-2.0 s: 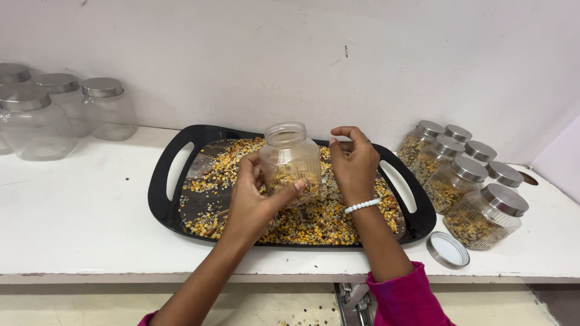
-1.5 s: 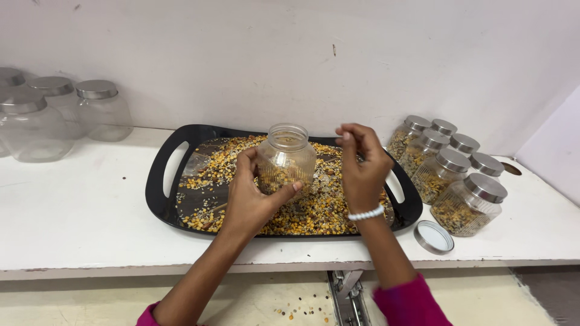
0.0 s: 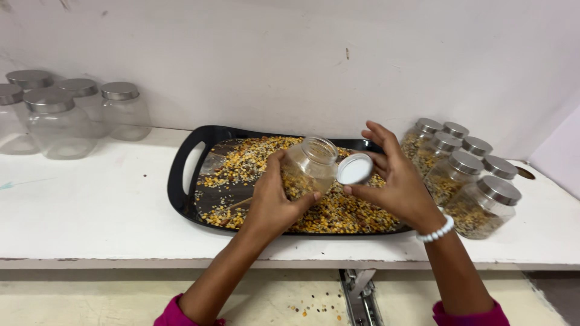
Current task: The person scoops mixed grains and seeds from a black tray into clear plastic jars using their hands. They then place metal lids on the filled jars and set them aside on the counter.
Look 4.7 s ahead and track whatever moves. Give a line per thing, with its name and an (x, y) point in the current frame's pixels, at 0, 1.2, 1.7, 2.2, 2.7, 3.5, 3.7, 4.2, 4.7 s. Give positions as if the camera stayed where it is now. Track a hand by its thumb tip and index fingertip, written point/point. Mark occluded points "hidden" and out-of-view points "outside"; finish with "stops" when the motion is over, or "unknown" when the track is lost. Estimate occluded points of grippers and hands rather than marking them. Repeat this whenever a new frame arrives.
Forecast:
round metal lid: (355, 169) (321, 150) (324, 151) (325, 150) (323, 150) (325, 152) (323, 150) (326, 151) (328, 151)
right hand: (345, 188)/(371, 124) (331, 157)/(322, 138) (328, 159)/(327, 141) (334, 157)/(342, 122) (338, 160)/(336, 129) (332, 163)/(340, 127) (338, 161)/(342, 128) (337, 162)/(345, 127) (331, 169)/(337, 129)

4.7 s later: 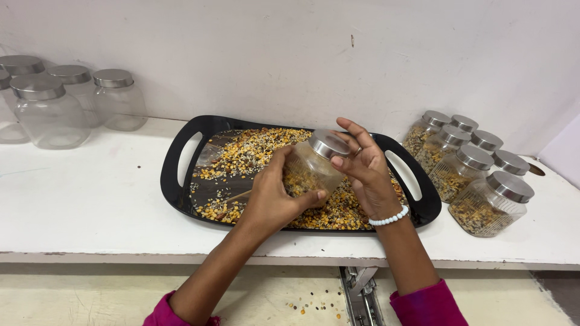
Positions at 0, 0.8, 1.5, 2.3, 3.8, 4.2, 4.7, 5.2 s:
clear ribbed plastic jar: (314, 168) (323, 170) (323, 178) (330, 143) (526, 211) stops
round metal lid: (330, 144) (341, 151) (341, 149) (353, 115) (542, 187) stops
left hand: (325, 197)/(291, 148) (332, 203)/(299, 148) (334, 206)/(304, 153) (328, 189)/(285, 130) (307, 163)/(279, 119) (126, 120)/(51, 103) (79, 132)/outside (91, 132)/(30, 120)
right hand: (333, 163)/(340, 120) (332, 165)/(339, 140) (338, 163)/(324, 136) (338, 162)/(342, 126) (500, 206)/(551, 187) (446, 162)/(457, 149) (461, 171)/(462, 165) (455, 168)/(458, 159)

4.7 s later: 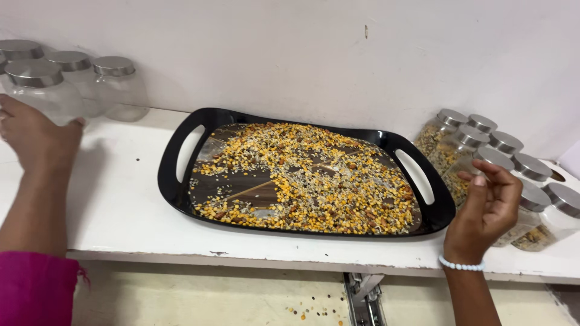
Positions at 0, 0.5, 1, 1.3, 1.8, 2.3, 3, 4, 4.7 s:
clear plastic jar: (47, 101) (65, 101) (75, 83) (140, 81) (327, 176) (322, 182) (306, 165) (283, 150) (247, 127)
round metal lid: (34, 72) (52, 74) (96, 61) (143, 47) (358, 179) (353, 180) (406, 184) (466, 240) (466, 240)
left hand: (82, 121)/outside (95, 122)/(35, 108) (87, 94)/(77, 97) (157, 99)/(81, 48) (295, 187)/(321, 156) (298, 187)/(316, 153) (305, 187)/(268, 132) (292, 167)/(250, 122) (283, 160)/(238, 115)
right hand: (480, 178)/(482, 171) (474, 175)/(477, 165) (451, 174)/(452, 167) (458, 169)/(456, 166) (337, 185)/(337, 157) (331, 199)/(340, 159) (384, 186)/(421, 172) (392, 219)/(410, 190) (279, 138)/(279, 122)

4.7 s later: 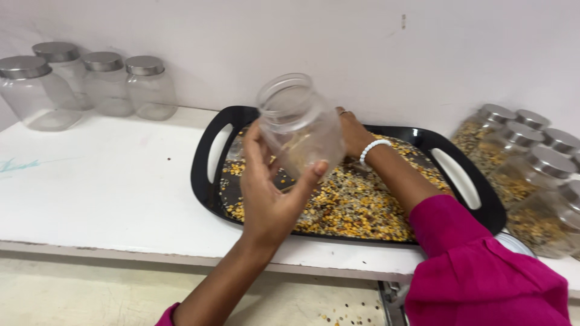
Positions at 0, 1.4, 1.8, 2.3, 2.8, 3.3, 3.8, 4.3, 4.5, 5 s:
clear plastic jar: (301, 129) (305, 132) (303, 130) (304, 131) (322, 142) (324, 157) (337, 170) (340, 172) (343, 170) (351, 183)
left hand: (323, 163)/(274, 115) (328, 167)/(276, 113) (328, 164)/(273, 113) (328, 167)/(273, 114) (340, 181)/(292, 119) (338, 188)/(297, 124) (342, 204)/(319, 135) (341, 208)/(321, 137) (348, 209)/(325, 135) (364, 224)/(330, 142)
right hand: (307, 138)/(307, 122) (324, 145)/(325, 134) (313, 138)/(313, 132) (289, 149)/(284, 136) (330, 178)/(317, 152) (339, 127)/(339, 131) (416, 92)/(401, 115) (394, 98)/(387, 119) (401, 96)/(394, 123) (422, 67)/(415, 102)

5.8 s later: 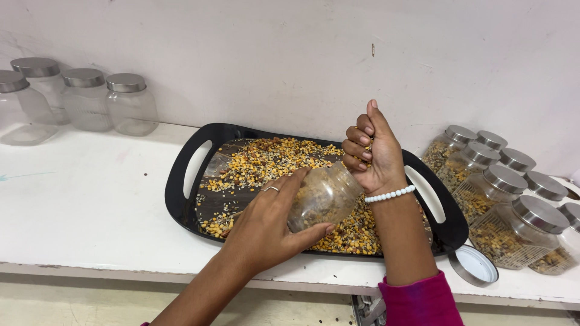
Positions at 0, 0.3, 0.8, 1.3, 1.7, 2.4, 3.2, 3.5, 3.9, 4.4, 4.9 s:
clear plastic jar: (324, 197) (323, 198) (324, 197) (324, 197) (324, 197) (325, 197) (325, 196) (323, 196) (303, 177) stops
left hand: (329, 229)/(301, 169) (328, 228)/(301, 166) (328, 229)/(301, 168) (331, 229)/(300, 168) (331, 229)/(300, 168) (330, 228)/(301, 168) (330, 230)/(302, 168) (330, 229)/(301, 169) (309, 192)/(283, 160) (312, 190)/(281, 156) (316, 199)/(280, 159)
right hand: (377, 100)/(373, 133) (376, 101)/(371, 135) (375, 102)/(372, 136) (375, 101)/(372, 136) (373, 102)/(372, 137) (373, 102)/(374, 137) (377, 106)/(382, 138) (388, 105)/(389, 137) (333, 141)/(337, 155) (313, 191)/(332, 164) (337, 150)/(336, 158)

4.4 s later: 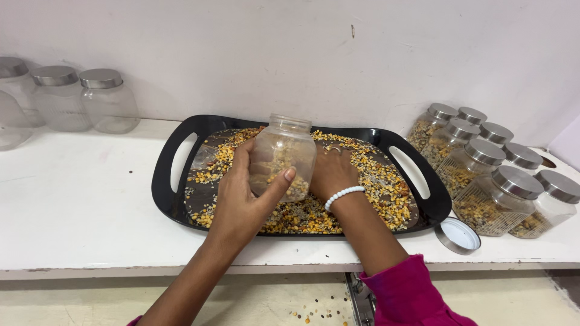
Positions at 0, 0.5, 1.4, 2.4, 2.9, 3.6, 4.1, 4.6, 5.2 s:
clear plastic jar: (283, 160) (287, 162) (297, 167) (301, 172) stops
left hand: (291, 171)/(260, 141) (297, 180)/(259, 144) (310, 197)/(272, 146) (312, 202)/(276, 149) stops
right hand: (297, 175)/(315, 147) (318, 133)/(319, 141) (360, 99)/(353, 126) (349, 71)/(344, 103) (346, 74)/(344, 105) stops

